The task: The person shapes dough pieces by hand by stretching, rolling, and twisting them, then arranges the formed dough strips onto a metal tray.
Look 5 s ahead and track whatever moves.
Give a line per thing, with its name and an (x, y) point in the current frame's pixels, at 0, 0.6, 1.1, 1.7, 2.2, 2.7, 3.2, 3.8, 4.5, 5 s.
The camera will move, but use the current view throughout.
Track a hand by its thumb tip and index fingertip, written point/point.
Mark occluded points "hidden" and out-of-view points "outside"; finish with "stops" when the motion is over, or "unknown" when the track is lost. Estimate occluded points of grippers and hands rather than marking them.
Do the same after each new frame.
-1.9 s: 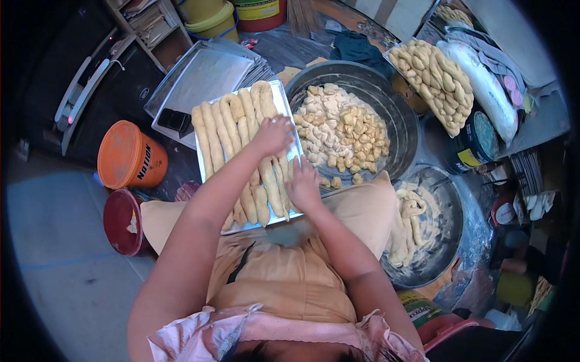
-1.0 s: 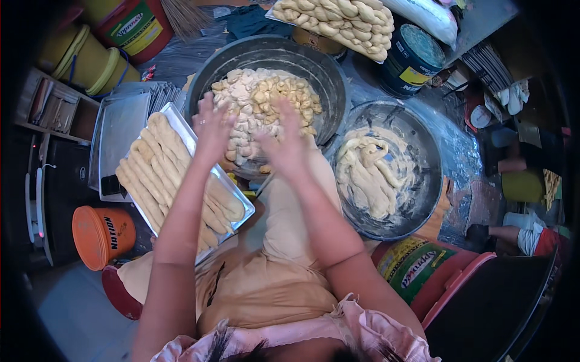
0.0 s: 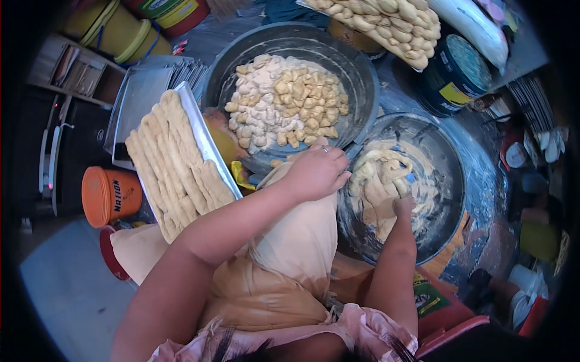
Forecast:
short thick dough strip: hidden hidden hidden hidden (366, 199) (311, 141) (193, 117) (193, 107) (200, 120) (200, 120)
left hand: (345, 173)/(341, 163) (346, 175)/(344, 165) (344, 174)/(341, 162) (348, 173)/(345, 162) (344, 171)/(337, 164) (287, 90)/(312, 105) (195, 95)/(182, 75) (230, 120)/(223, 104) (273, 160)/(273, 128) (373, 198)/(379, 175)
right hand: (398, 193)/(407, 188) (397, 198)/(402, 190) (369, 201)/(385, 195) (351, 198)/(370, 185) (377, 190)/(368, 188) (314, 123)/(311, 113) (210, 140)/(214, 128) (221, 146)/(225, 133) (277, 112)/(283, 98) (392, 232)/(399, 231)

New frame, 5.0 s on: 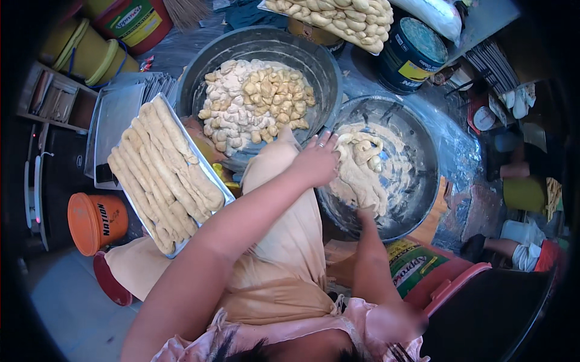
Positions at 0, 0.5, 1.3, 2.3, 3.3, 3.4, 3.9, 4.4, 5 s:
long dough rope: hidden (333, 145) (332, 146) (333, 146) (480, 119) (492, 109) hidden (158, 106) (200, 178)
left hand: (336, 171)/(336, 151) (323, 175)/(324, 157) (321, 177)/(318, 164) (318, 176)/(315, 163) (380, 194)/(378, 182) (377, 202)/(375, 191) (313, 247)/(338, 222) (159, 240)/(151, 209) (172, 235)/(159, 222)
right hand: (363, 205)/(369, 203) (321, 156)/(332, 151) (318, 177)/(325, 178) (311, 166)/(319, 158) (535, 158)/(510, 139) (545, 153)/(523, 128) unknown

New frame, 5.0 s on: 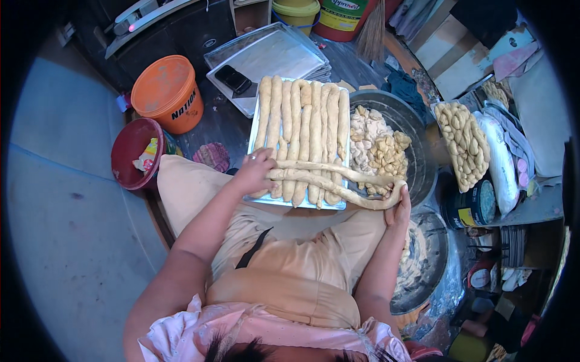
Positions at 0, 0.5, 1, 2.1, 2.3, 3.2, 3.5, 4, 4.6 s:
long dough rope: (349, 176) (346, 182) (348, 189) (304, 184) (305, 183) (301, 178) stops
left hand: (273, 184)/(274, 165) (262, 181)/(259, 170) (267, 187)/(266, 169) (321, 158)/(320, 154) (318, 151)/(316, 146) (258, 185)/(261, 168) (267, 187)/(268, 162) (285, 188)/(283, 161) (279, 192)/(280, 163)
right hand: (403, 186)/(395, 180) (424, 192)/(416, 178) (421, 177)/(418, 174) (317, 175)/(332, 150) (319, 171)/(333, 150) (335, 174)/(337, 162) (330, 179)/(339, 156) (317, 173)/(328, 151) (317, 185)/(330, 158)

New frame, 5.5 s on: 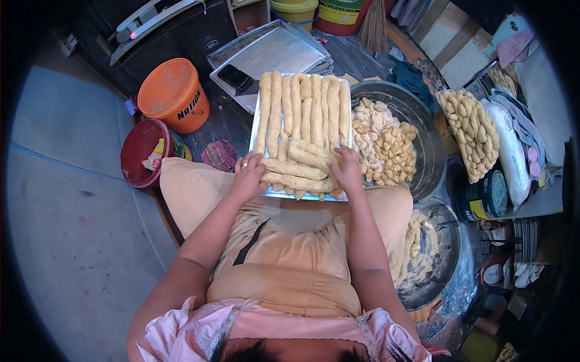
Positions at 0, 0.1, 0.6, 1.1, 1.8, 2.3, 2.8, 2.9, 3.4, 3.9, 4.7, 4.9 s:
long dough rope: (299, 169) (299, 170) (301, 142) (327, 114) (259, 149) (268, 146) (307, 164) (308, 166) (297, 160) (296, 160) (295, 164) (301, 164)
left hand: (266, 182)/(263, 170) (267, 179)/(265, 169) (266, 105)/(261, 97) (237, 95)/(236, 92) (166, 102)/(165, 95) (148, 109)/(150, 99) (294, 158)/(300, 142) (304, 155)/(305, 138) (262, 152)/(258, 134) (269, 153)/(264, 133) (261, 178)/(262, 150) (277, 180)/(278, 151)
right hand: (331, 162)/(338, 148) (332, 161)/(338, 148) (308, 179)/(301, 152) (380, 128)/(377, 111) (316, 181)/(313, 155) (337, 170)/(339, 157) (328, 163)/(335, 140) (330, 164)/(338, 143) (338, 156)/(343, 145) (324, 170)/(332, 146) (328, 171)/(331, 152) (330, 171)/(332, 153)

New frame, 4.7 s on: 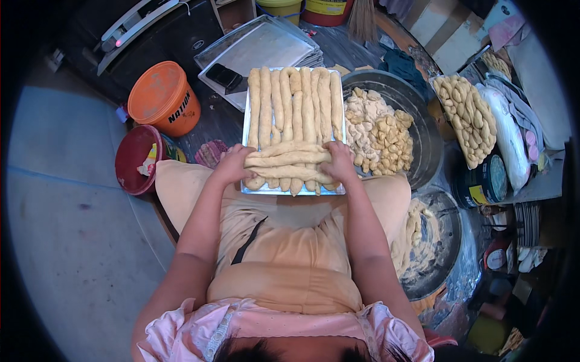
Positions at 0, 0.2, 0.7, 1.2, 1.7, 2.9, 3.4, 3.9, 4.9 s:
long dough rope: (289, 160) (295, 159) (301, 161) (293, 161) stops
left hand: (256, 176)/(255, 148) (272, 178)/(270, 148) (294, 175)/(294, 147) (284, 174)/(283, 146) (273, 178)/(272, 145) (425, 228)/(441, 207) (398, 238)/(395, 225) stops
right hand: (323, 165)/(325, 145) (324, 165)/(325, 146) (310, 177)/(313, 142) (302, 181)/(308, 141) (313, 179)/(314, 149) (416, 215)/(423, 212) (408, 233)/(406, 239) (410, 239)/(413, 238) (385, 227)/(397, 228)

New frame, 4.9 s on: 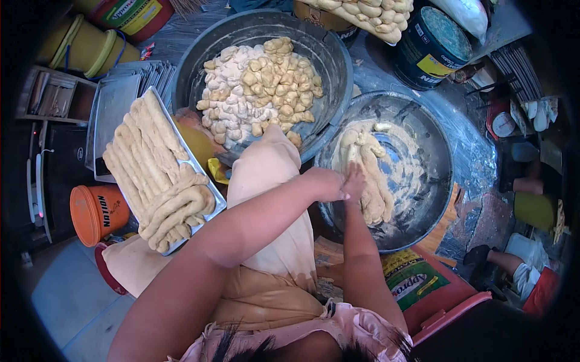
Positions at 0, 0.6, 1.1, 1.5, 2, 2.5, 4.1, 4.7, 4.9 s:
short dough strip: hidden hidden (345, 182) (370, 182) (306, 135) (162, 190) (166, 194) stops
floury dough strip: hidden hidden hidden hidden hidden (316, 230) (380, 185) (386, 187) (367, 165)
left hand: (346, 197)/(337, 181) (348, 187)/(339, 178) (353, 165)/(345, 156) (354, 176)/(353, 164) (221, 162)/(220, 136) (143, 202)/(146, 190) (336, 210)/(350, 187) (345, 207)/(342, 194) (338, 199)/(341, 181)
right hand: (343, 171)/(359, 162) (330, 173)/(342, 166) (340, 186)/(345, 182) (366, 182)/(367, 174) (305, 158)/(304, 128) (169, 190)/(164, 174) (376, 194)/(384, 191) (387, 190)/(396, 189) (365, 169)/(369, 166)

